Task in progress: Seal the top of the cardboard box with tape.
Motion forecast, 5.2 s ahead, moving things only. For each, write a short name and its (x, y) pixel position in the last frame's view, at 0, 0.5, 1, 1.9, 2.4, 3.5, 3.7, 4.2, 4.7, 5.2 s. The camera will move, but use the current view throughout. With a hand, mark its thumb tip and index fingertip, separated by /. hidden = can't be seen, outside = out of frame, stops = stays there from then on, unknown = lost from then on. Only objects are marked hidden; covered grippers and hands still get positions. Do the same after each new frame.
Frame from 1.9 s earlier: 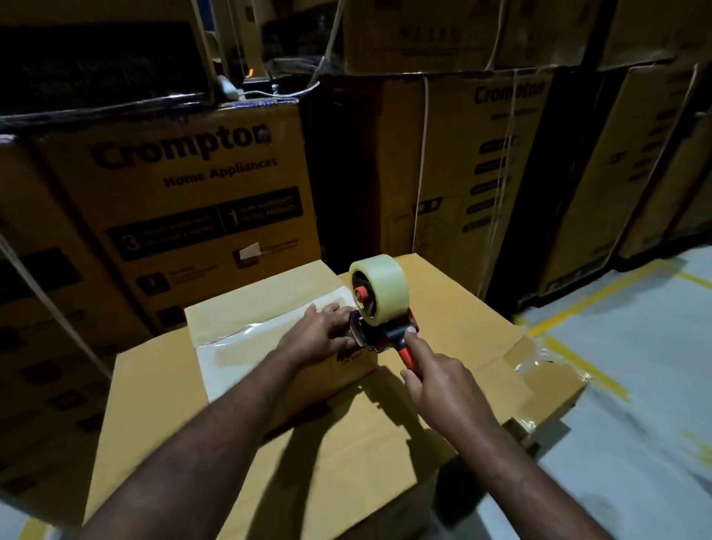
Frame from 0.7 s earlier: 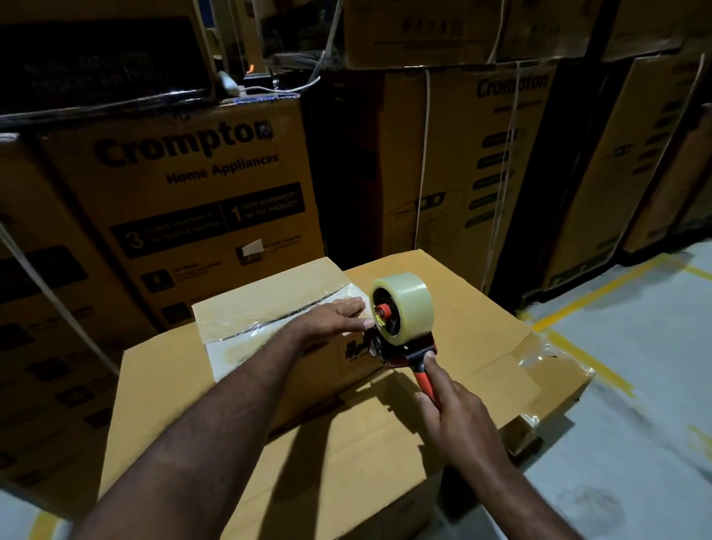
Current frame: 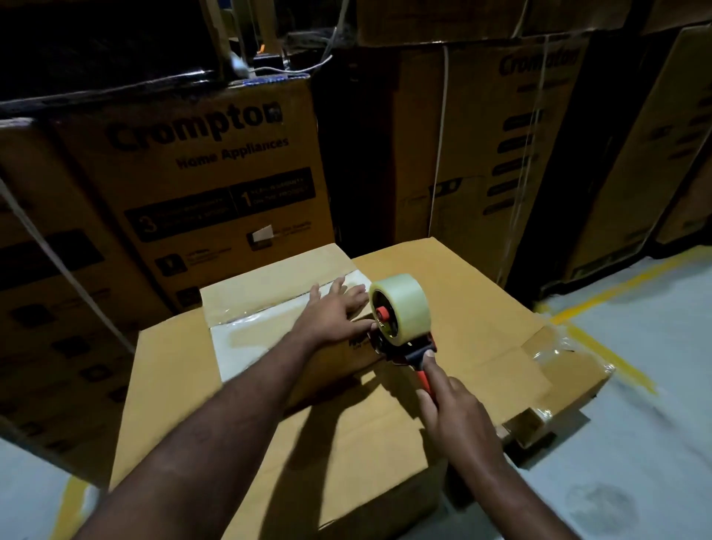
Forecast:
red-handled tape dispenser: (403, 337) (397, 330) (393, 352) (399, 302) (387, 293) (377, 287) stops
small cardboard box with white patch: (291, 321) (291, 321) (291, 321) (291, 321) (291, 321) (291, 321) (291, 321) (262, 313) (250, 304) (250, 308)
left hand: (375, 319)/(370, 287) (370, 315)/(360, 283) (370, 333)/(358, 286) (332, 320)/(326, 293) (337, 306)/(331, 294) (336, 315)/(328, 292) (334, 328)/(328, 306) (318, 330)/(329, 296) (320, 332)/(292, 306) (311, 332)/(296, 320)
right hand: (419, 387)/(431, 343) (406, 382)/(417, 340) (393, 399)/(407, 358) (396, 331)/(404, 323) (387, 321)/(388, 319) (333, 315)/(345, 307) (336, 316)/(346, 306) (335, 309)/(346, 306) (312, 329)/(299, 322) (323, 274)/(315, 278)

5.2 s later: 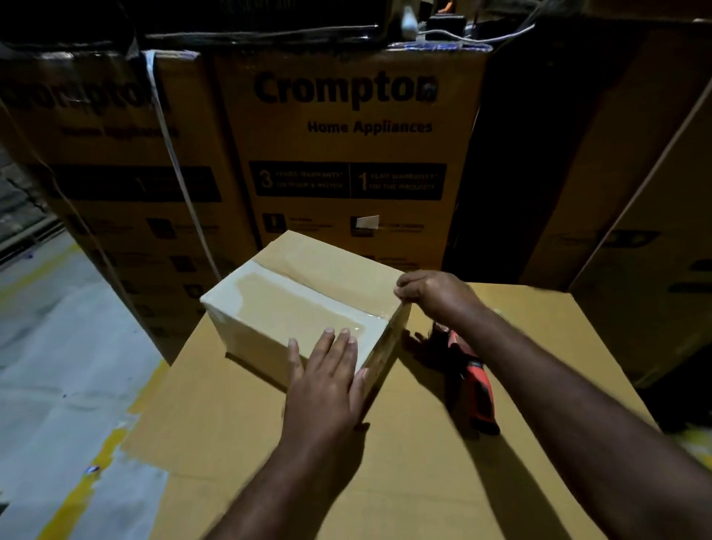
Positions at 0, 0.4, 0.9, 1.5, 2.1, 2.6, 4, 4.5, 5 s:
small cardboard box with white patch: (309, 312) (311, 308) (303, 309) (318, 314) (340, 323) (343, 321) (341, 332) (349, 329) (345, 324)
left hand: (362, 370)/(353, 343) (359, 359)/(351, 341) (356, 358)/(348, 335) (216, 283)/(206, 266) (231, 356)/(247, 378) (242, 308)/(245, 326) (233, 277)/(245, 285) (229, 278)/(238, 285) (230, 280)/(234, 285)
right hand: (407, 300)/(397, 300) (385, 334)/(384, 333) (389, 282)/(385, 274) (302, 363)/(315, 331) (240, 386)/(253, 371) (243, 379)/(242, 366) (404, 266)/(417, 282) (259, 329)/(284, 311) (243, 351)/(256, 326)

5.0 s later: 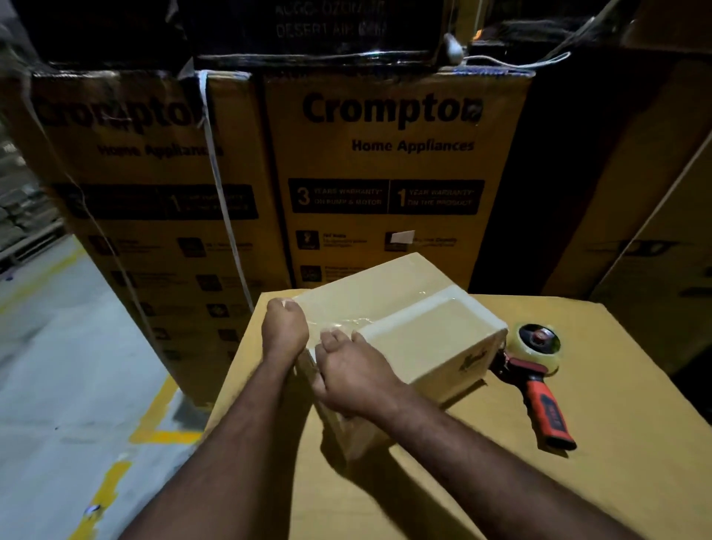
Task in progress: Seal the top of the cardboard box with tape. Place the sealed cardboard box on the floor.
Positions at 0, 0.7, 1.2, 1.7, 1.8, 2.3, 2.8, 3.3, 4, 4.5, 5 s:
small cardboard box with white patch: (395, 340) (366, 319) (533, 230) outside outside outside outside (687, 532) (662, 500) stops
left hand: (284, 299)/(284, 304) (293, 319)/(298, 326) (458, 245)/(461, 253) outside outside outside outside/(697, 446) (681, 454)/(664, 454) outside outside outside
right hand: (318, 373)/(322, 346) (400, 341)/(405, 342) (669, 312)/(655, 303) outside outside outside outside outside outside outside outside

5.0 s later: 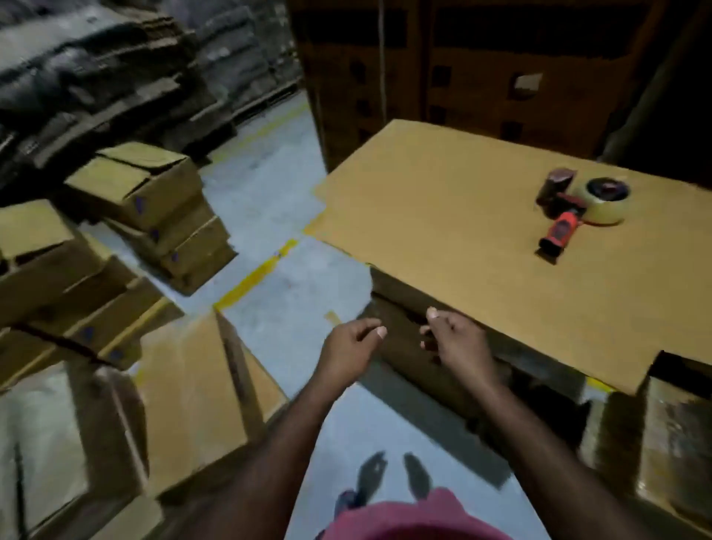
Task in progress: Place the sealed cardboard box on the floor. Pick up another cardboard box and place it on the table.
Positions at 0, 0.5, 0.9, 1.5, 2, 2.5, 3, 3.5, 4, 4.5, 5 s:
long brown cardboard box: (195, 395) (195, 395) (195, 395) (194, 385) (203, 381) (173, 347) (194, 259) (316, 136) (451, 163) (465, 186) (455, 180)
left hand: (385, 329)/(384, 331) (183, 405)/(186, 406) (155, 446)/(152, 455) (165, 413)/(155, 429) (156, 372)/(154, 388) (121, 330)/(97, 342) (121, 200)/(97, 200) (261, 39)/(242, 47) (417, 90)/(412, 65) (441, 122)/(439, 115) (450, 134)/(457, 111)
right hand: (430, 310)/(423, 331) (229, 363)/(231, 381) (216, 400)/(228, 412) (219, 381)/(238, 381) (215, 353)/(228, 357) (179, 305)/(198, 310) (181, 194)/(222, 178) (338, 33)/(373, 16) (501, 100)/(522, 82) (505, 118)/(528, 112) (556, 215)/(573, 230)

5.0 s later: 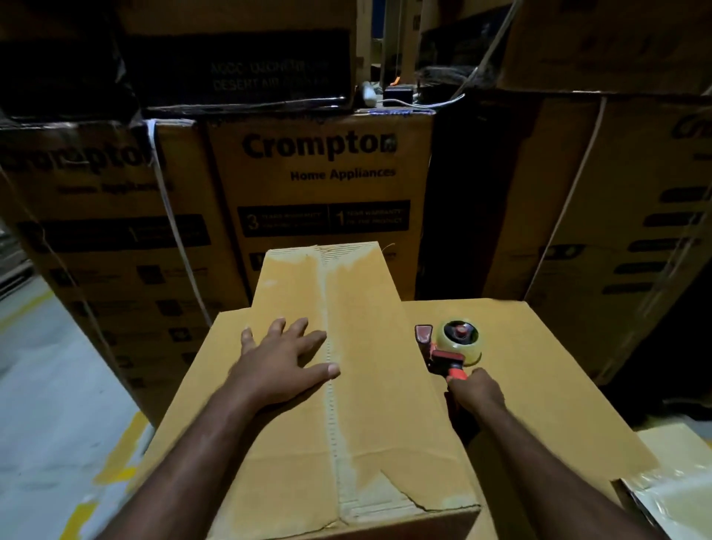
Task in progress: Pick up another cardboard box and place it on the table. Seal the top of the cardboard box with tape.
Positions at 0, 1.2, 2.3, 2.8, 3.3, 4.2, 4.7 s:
red-handled tape dispenser: (449, 354) (412, 300) (332, 273) (325, 265) (273, 250) (256, 257) (251, 258)
long brown cardboard box: (336, 379) (357, 364) (368, 375) stops
left hand: (337, 363)/(324, 325) (303, 348)/(274, 323) (243, 269)/(290, 308) (268, 254)/(289, 294) (255, 281)/(265, 282) (237, 261)/(232, 266) (232, 261)/(234, 270)
right hand: (448, 378)/(467, 385) (414, 325)/(411, 316) (358, 326)/(376, 291) (346, 322)/(355, 279) (301, 302)/(306, 265) (279, 300)/(284, 270) (274, 303)/(275, 272)

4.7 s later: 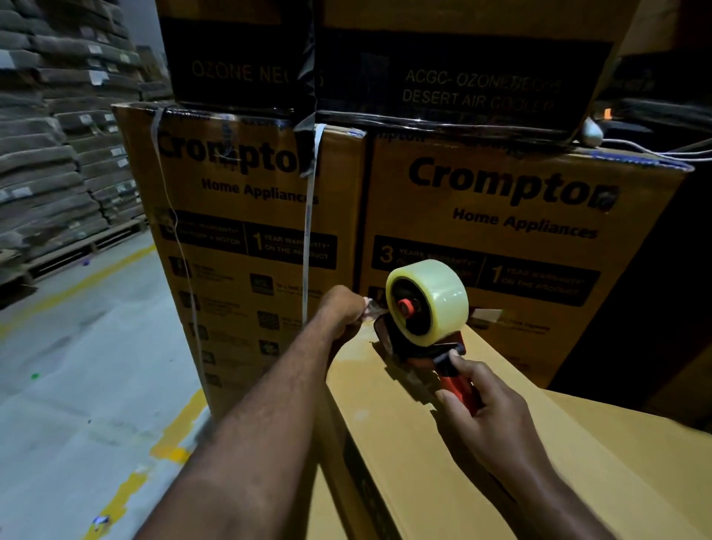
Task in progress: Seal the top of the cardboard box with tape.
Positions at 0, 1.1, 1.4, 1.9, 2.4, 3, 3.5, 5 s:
red-handled tape dispenser: (426, 332) (427, 343) (467, 384) (566, 488) (574, 482) (610, 533) (603, 517) outside
long brown cardboard box: (478, 457) (478, 457) (478, 457) (478, 457) (490, 485) (488, 493) (471, 474) (467, 460)
left hand: (364, 302)/(364, 312) (381, 317)/(362, 329) (382, 317)/(366, 330) (386, 317)/(381, 317) (392, 384)/(366, 363) outside outside outside
right hand: (440, 398)/(448, 355) (455, 399)/(455, 349) (503, 459)/(499, 397) outside/(633, 536) outside/(626, 505) outside/(656, 534) outside/(633, 512) outside

